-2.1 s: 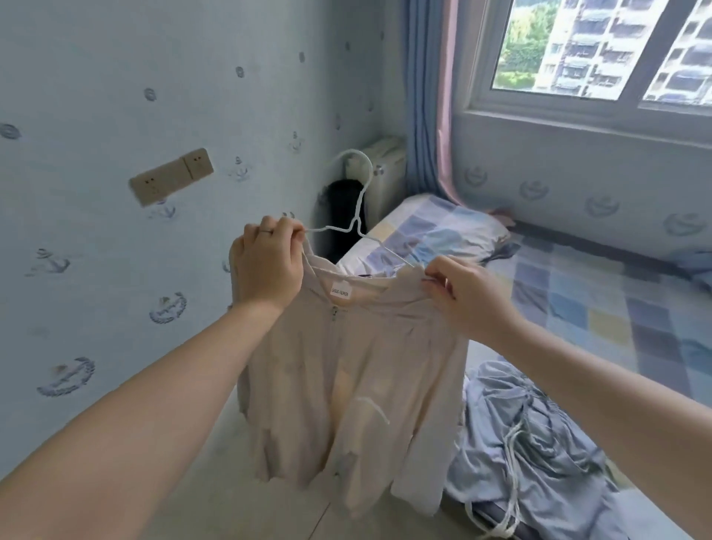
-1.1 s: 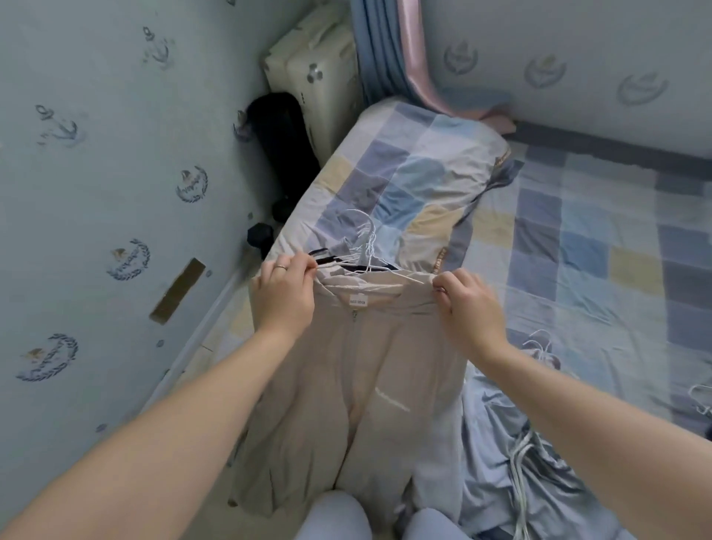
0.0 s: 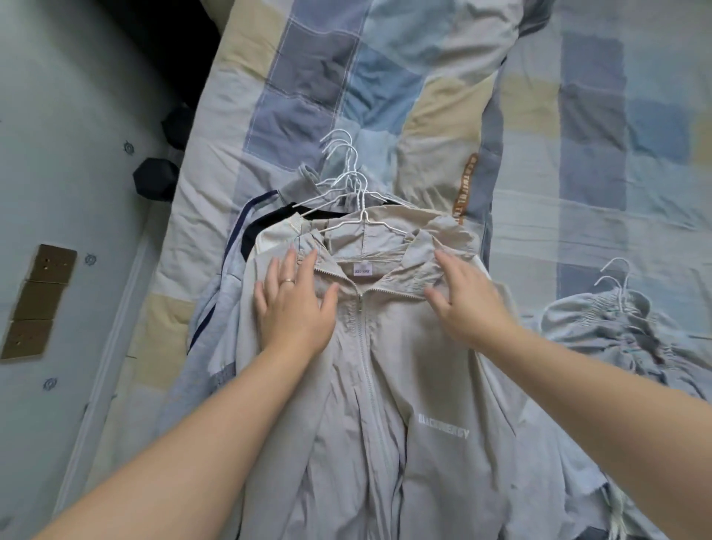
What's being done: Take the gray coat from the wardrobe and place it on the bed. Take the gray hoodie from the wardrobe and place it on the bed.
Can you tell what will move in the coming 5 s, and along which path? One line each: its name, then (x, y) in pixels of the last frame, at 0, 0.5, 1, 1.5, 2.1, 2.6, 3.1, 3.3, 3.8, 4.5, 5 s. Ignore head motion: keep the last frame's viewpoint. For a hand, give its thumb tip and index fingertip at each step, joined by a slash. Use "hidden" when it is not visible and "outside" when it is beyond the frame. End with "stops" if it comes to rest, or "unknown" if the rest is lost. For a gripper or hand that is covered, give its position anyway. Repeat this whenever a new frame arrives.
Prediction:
light beige-gray zip jacket on hanger: (378, 401) (367, 452) stops
left hand: (332, 282)/(311, 250) (425, 482)/(366, 397) outside unknown
right hand: (426, 285)/(437, 250) (541, 424)/(527, 333) outside unknown

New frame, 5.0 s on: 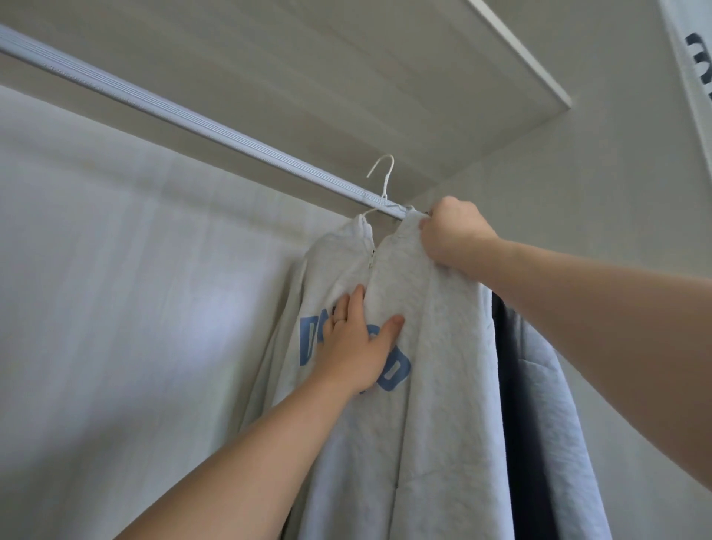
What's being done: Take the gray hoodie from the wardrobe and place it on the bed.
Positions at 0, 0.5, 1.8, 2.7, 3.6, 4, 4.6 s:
gray hoodie with blue letters on hanger: (395, 406) (515, 472) hidden hidden hidden hidden hidden
left hand: (398, 313)/(361, 282) (459, 274)/(428, 239) unknown
right hand: (430, 223)/(435, 231) (565, 225)/(584, 246) unknown

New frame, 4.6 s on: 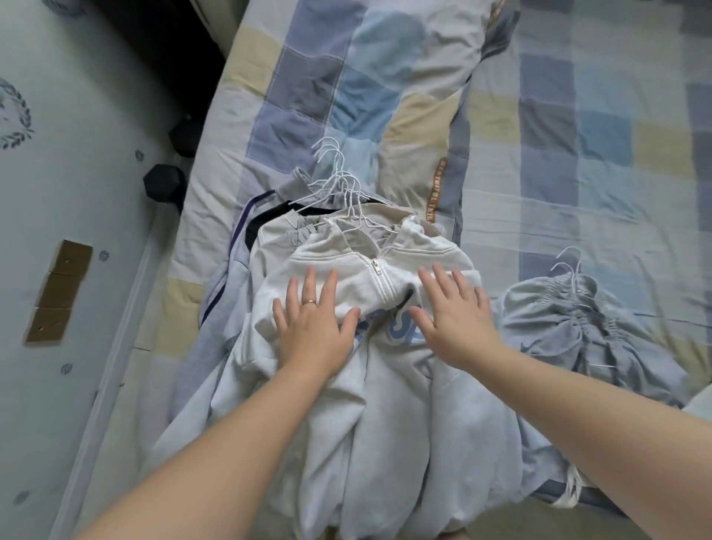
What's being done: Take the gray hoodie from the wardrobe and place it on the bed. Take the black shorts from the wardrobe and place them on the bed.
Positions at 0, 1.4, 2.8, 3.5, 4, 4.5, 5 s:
left hand: (353, 306)/(330, 269) outside unknown
right hand: (413, 305)/(422, 267) outside unknown

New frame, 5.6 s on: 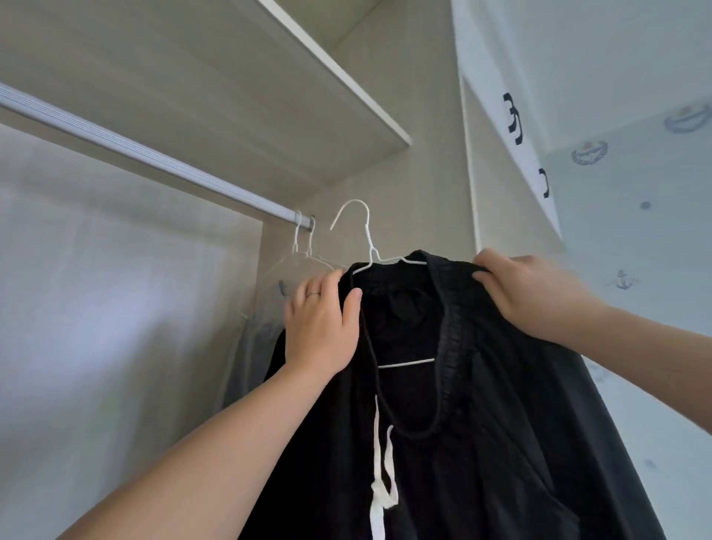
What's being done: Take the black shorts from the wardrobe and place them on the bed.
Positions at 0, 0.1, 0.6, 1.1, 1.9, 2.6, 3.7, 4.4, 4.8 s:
black drawstring shorts on hanger: (428, 429) (494, 452) outside hidden hidden hidden hidden hidden hidden
left hand: (354, 289)/(343, 273) (391, 293)/(390, 283) outside unknown
right hand: (477, 274)/(479, 274) (545, 281)/(546, 279) outside unknown

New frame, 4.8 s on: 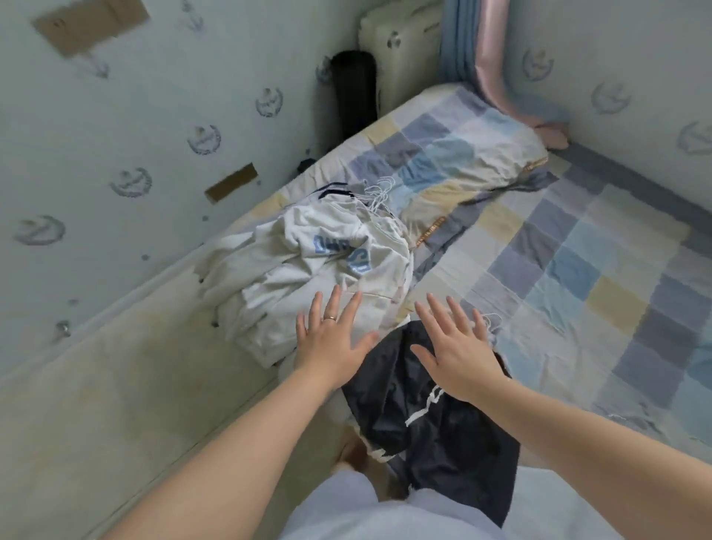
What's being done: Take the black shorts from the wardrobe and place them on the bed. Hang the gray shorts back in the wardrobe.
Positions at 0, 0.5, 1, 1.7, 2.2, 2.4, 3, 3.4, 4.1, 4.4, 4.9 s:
left hand: (372, 330)/(354, 289) (147, 467)/(94, 438) unknown
right hand: (413, 342)/(419, 300) (198, 460)/(173, 405) unknown

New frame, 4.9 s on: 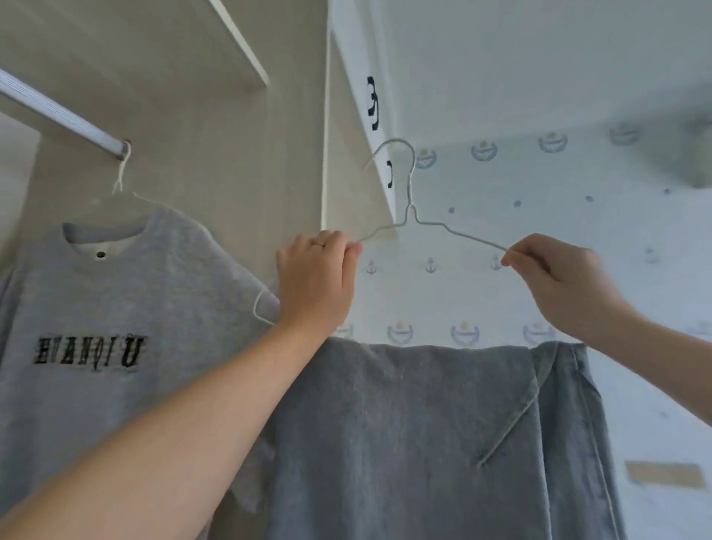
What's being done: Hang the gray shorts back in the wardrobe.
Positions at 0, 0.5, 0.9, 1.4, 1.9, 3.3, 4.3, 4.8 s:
gray denim pants on hanger: (439, 445) outside hidden hidden hidden hidden hidden hidden
left hand: (347, 245)/(346, 259) outside/(702, 359) outside unknown
right hand: (511, 255)/(504, 269) outside unknown

